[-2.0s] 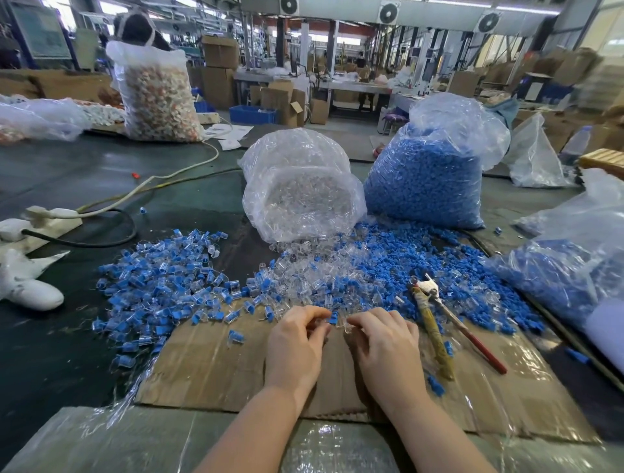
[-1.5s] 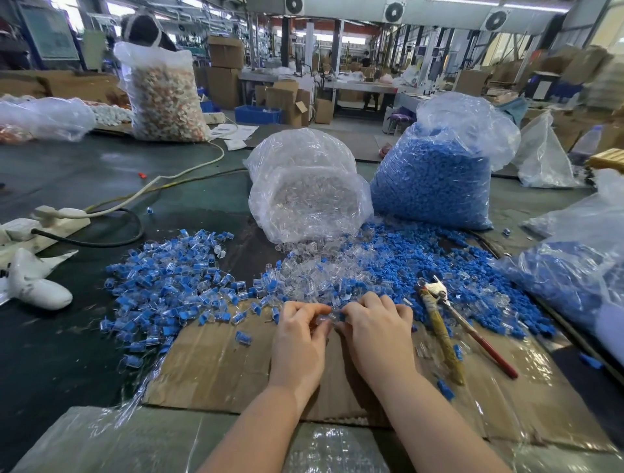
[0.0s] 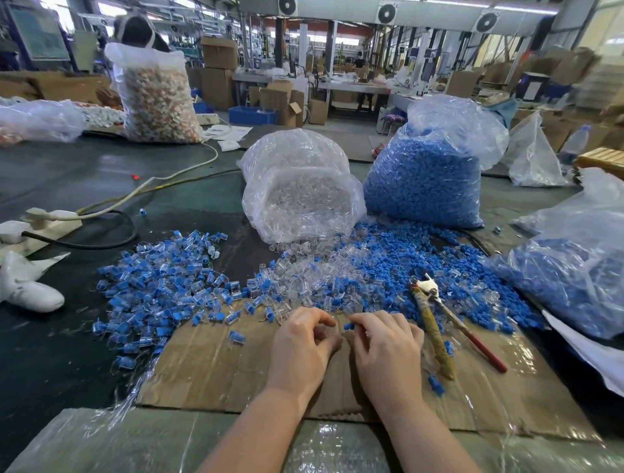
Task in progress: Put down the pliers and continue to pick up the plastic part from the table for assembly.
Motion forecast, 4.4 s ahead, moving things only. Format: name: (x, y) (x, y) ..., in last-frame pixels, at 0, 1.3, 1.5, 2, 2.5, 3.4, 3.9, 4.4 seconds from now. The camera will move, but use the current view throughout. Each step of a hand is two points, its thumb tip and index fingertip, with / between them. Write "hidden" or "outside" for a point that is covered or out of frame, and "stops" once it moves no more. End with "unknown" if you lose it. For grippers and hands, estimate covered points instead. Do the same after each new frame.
left hand: (344, 333)/(340, 326) (327, 322)/(333, 319) (327, 322)/(333, 320) (331, 324)/(335, 322) (332, 329)/(339, 326) (335, 325)/(337, 323) stops
right hand: (351, 336)/(350, 328) (348, 329)/(353, 334) (345, 332)/(350, 338) (342, 333)/(349, 341) (342, 336)/(351, 346) (337, 333)/(333, 323) (333, 330)/(334, 323) (334, 326)/(334, 322)

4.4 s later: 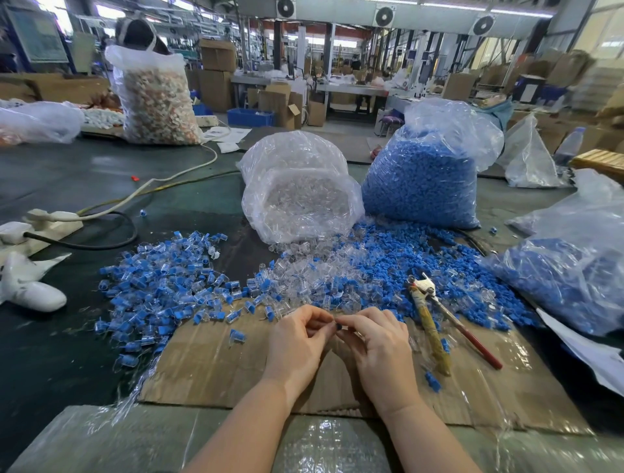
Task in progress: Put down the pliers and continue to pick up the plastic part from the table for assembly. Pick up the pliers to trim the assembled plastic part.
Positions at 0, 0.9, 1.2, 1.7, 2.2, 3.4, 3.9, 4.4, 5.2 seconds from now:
pliers with yellow and red handles: (428, 315) (427, 309) (421, 297) (358, 310) (353, 311) (357, 314) (416, 286) (419, 301) (422, 308)
small blue plastic part: (338, 327) (335, 321) (329, 308) (319, 279) (313, 277) (316, 282) hidden hidden hidden
small clear plastic part: (333, 325) (331, 318) (325, 306) (315, 280) (309, 279) (312, 283) hidden hidden hidden
left hand: (336, 324)/(337, 321) (331, 320)/(332, 316) (323, 311)/(325, 309) (314, 284)/(314, 283) (305, 280)/(305, 279) (307, 285)/(306, 283) (220, 261)/(226, 259) (237, 276)/(239, 268) (303, 309)/(302, 301)
right hand: (333, 323)/(333, 320) (420, 320)/(449, 316) (419, 302)/(439, 308) (353, 319)/(358, 333) (359, 341)/(352, 331) (367, 345)/(362, 340) (402, 295)/(420, 289) (407, 301)/(434, 307) (307, 309)/(315, 304)

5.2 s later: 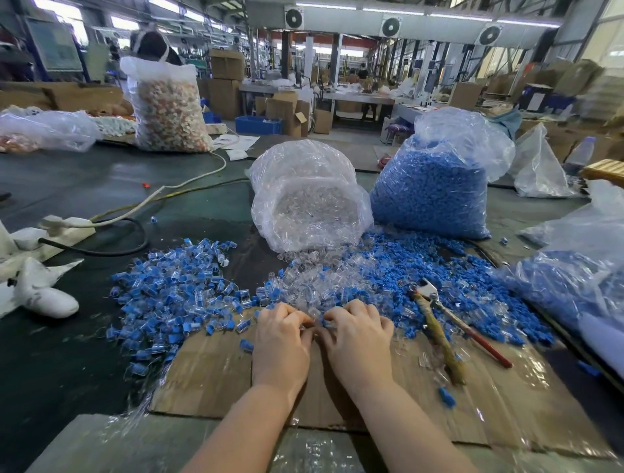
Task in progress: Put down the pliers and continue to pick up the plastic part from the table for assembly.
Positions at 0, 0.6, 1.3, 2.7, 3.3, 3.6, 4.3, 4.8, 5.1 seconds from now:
small blue plastic part: hidden hidden hidden hidden (361, 330) (363, 331) (353, 329) (349, 335) (349, 337)
left hand: (313, 319)/(312, 312) (326, 324)/(321, 316) (320, 324)/(317, 317) (331, 332)/(338, 318) (332, 333)/(337, 321) (330, 323)/(335, 318) (342, 331)/(345, 328) (343, 332)/(345, 329) (343, 336)/(347, 332)
right hand: (318, 320)/(324, 315) (330, 317)/(327, 315) (324, 310)/(325, 313) (371, 318)/(358, 313) (368, 324)/(361, 321) (372, 332)/(362, 326) (358, 335)/(364, 340) (351, 341)/(361, 349) (350, 342)/(360, 350)

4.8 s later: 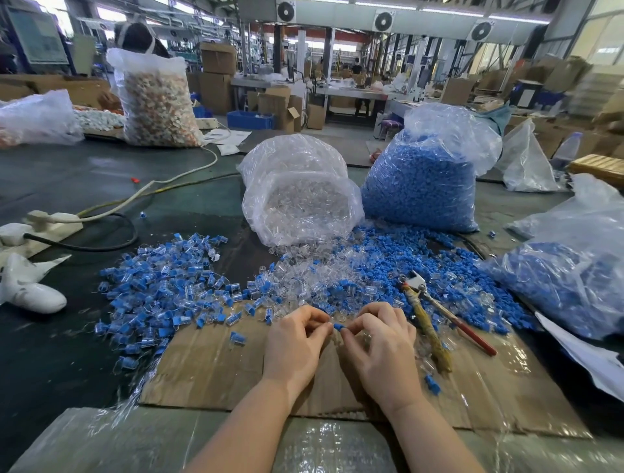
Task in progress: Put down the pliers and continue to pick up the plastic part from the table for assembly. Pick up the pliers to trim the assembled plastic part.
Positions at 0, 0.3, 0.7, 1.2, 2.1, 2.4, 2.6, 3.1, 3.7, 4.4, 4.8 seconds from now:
pliers with yellow and red handles: (423, 312) (423, 312) (423, 312) (423, 312) (421, 311) (415, 293) (371, 301) (350, 318) (347, 319) (345, 315) (374, 290)
small blue plastic part: (338, 326) (338, 328) (339, 327) (340, 328) (336, 319) (325, 305) (322, 297) (311, 287) (310, 289) (303, 286) hidden
small clear plastic part: (331, 324) (333, 326) (334, 326) (335, 325) (332, 316) (322, 302) (319, 293) (307, 289) (306, 290) (299, 287) hidden
left hand: (332, 323)/(335, 320) (333, 327)/(337, 324) (333, 326)/(338, 324) (335, 324)/(338, 320) (333, 317)/(332, 315) (322, 301)/(322, 299) (321, 292)/(321, 291) (303, 285)/(305, 285) (302, 287)/(304, 287) (298, 283)/(300, 281) (261, 277)/(266, 278)
right hand: (341, 332)/(351, 339) (340, 333)/(350, 340) (338, 334)/(348, 338) (337, 327)/(336, 321) (418, 325)/(447, 314) (416, 298)/(435, 300) (370, 312)/(377, 323) (356, 354)/(351, 344) (359, 358)/(349, 342) (353, 361)/(337, 308) (370, 329)/(355, 295)

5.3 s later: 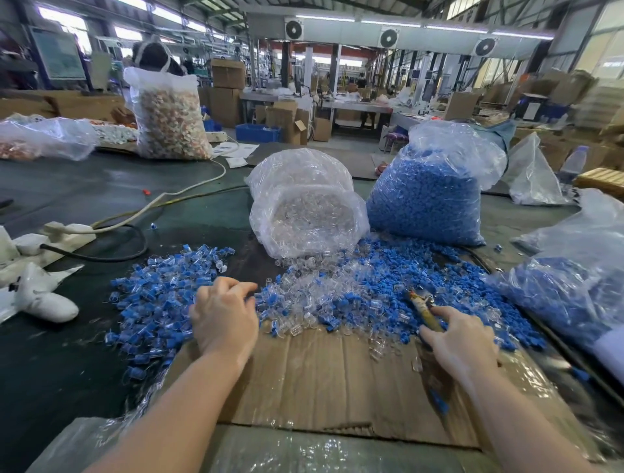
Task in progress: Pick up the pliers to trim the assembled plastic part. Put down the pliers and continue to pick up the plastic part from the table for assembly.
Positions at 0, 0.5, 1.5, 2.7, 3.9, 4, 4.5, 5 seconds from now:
left hand: (250, 292)/(252, 280) (315, 320)/(318, 305) (329, 331)/(330, 313) (325, 322)/(327, 312) (327, 341)/(336, 326) (328, 340)/(337, 323) (329, 338)/(335, 329) (331, 336)/(336, 322)
right hand: (418, 323)/(434, 305) (400, 313)/(408, 292) (324, 336)/(323, 328) (376, 327)/(362, 317) (349, 313)/(341, 312) (349, 312)/(341, 311) (351, 319)/(339, 320) (354, 319)/(346, 320)

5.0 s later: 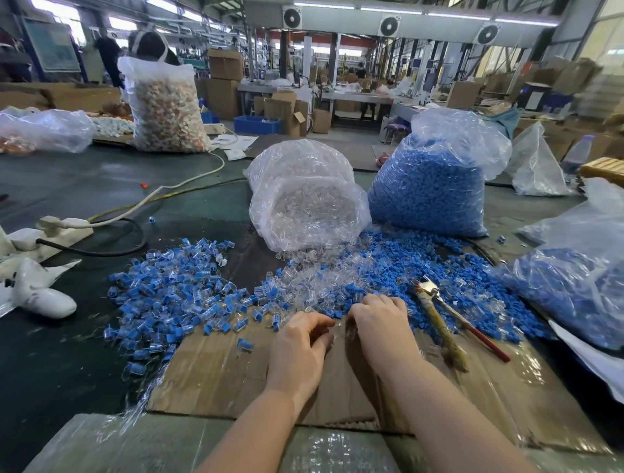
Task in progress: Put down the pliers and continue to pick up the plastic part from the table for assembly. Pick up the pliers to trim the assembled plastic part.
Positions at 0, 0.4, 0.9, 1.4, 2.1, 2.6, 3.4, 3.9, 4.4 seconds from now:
pliers with yellow and red handles: (435, 315) (435, 315) (435, 315) (435, 315) (435, 315) (435, 315) (437, 313) (373, 319) (362, 328)
small blue plastic part: hidden hidden (347, 324) (341, 330) (340, 333) (340, 333) (339, 317) (330, 290) (320, 296)
small clear plastic part: hidden hidden (332, 321) (333, 327) (335, 330) (336, 331) (335, 316) (326, 291) (316, 296)
left hand: (333, 330)/(338, 316) (331, 329)/(336, 324) (329, 324)/(336, 317) (331, 330)/(336, 324) (336, 329)/(342, 324) (337, 331)/(340, 325) (332, 319)/(335, 315) (323, 296)/(323, 288) (311, 297)/(311, 291)
right hand: (356, 312)/(348, 314) (359, 311)/(353, 313) (351, 326)/(353, 329) (343, 340)/(351, 345) (339, 341)/(336, 325) (333, 340)/(334, 326) (433, 321)/(460, 319) (370, 339)/(372, 346) (376, 369)/(362, 354)

